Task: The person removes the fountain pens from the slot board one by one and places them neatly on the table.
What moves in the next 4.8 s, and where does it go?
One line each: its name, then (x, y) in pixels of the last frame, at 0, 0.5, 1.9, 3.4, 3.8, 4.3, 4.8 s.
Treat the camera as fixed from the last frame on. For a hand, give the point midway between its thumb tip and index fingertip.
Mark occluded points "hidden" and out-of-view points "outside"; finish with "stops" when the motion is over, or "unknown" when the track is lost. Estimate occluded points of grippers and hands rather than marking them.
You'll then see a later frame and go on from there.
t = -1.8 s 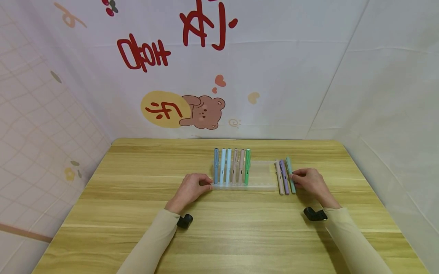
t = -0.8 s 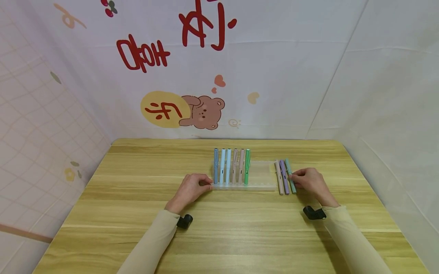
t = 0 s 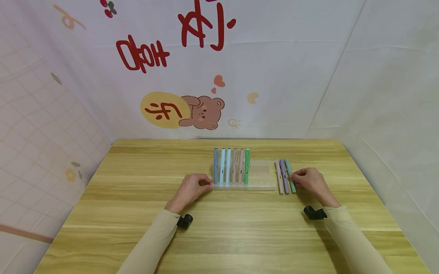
right hand: (292, 178) (298, 173) (274, 170) (250, 173) (248, 173) (248, 174) (253, 169)

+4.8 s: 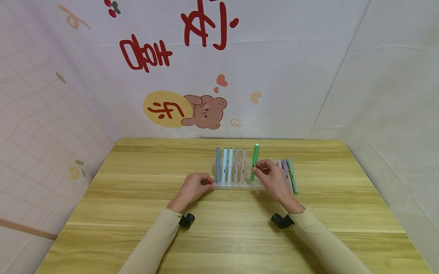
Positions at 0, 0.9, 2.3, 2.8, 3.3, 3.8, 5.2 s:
bright green fountain pen: (254, 162) (268, 162) (295, 163) (303, 167) (306, 169) (305, 171) (299, 177)
right hand: (255, 169) (269, 168) (297, 170) (305, 171) (309, 173) (307, 175) (301, 181)

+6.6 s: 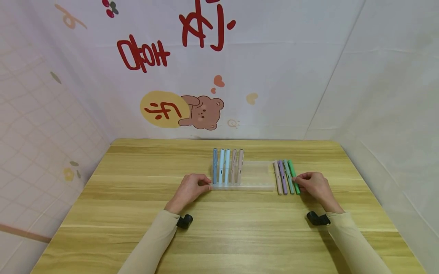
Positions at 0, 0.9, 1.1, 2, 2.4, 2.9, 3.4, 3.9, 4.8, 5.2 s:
right hand: (297, 182) (301, 170) (297, 170) (271, 171) (261, 171) (250, 174) (241, 174) (239, 171) (241, 169) (243, 166)

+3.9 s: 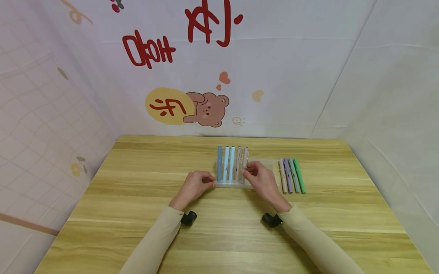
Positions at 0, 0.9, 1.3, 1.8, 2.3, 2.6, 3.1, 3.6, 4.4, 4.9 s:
pale pink fountain pen: (246, 164) (247, 163) (249, 161) (255, 158) (266, 159) (274, 161) (284, 161) (292, 164) (306, 167) (309, 170)
right hand: (244, 169) (246, 168) (248, 165) (253, 163) (265, 164) (273, 164) (285, 164) (294, 164) (310, 167) (313, 168)

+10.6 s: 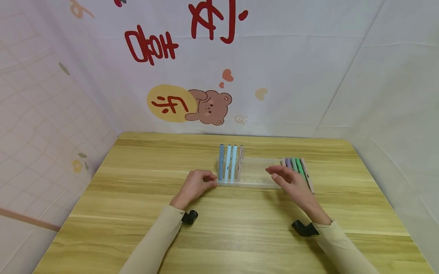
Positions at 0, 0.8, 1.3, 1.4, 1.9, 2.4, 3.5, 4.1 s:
right hand: (272, 173) (253, 170) (246, 168) (244, 168) (241, 169) (240, 170) (243, 167) (248, 167)

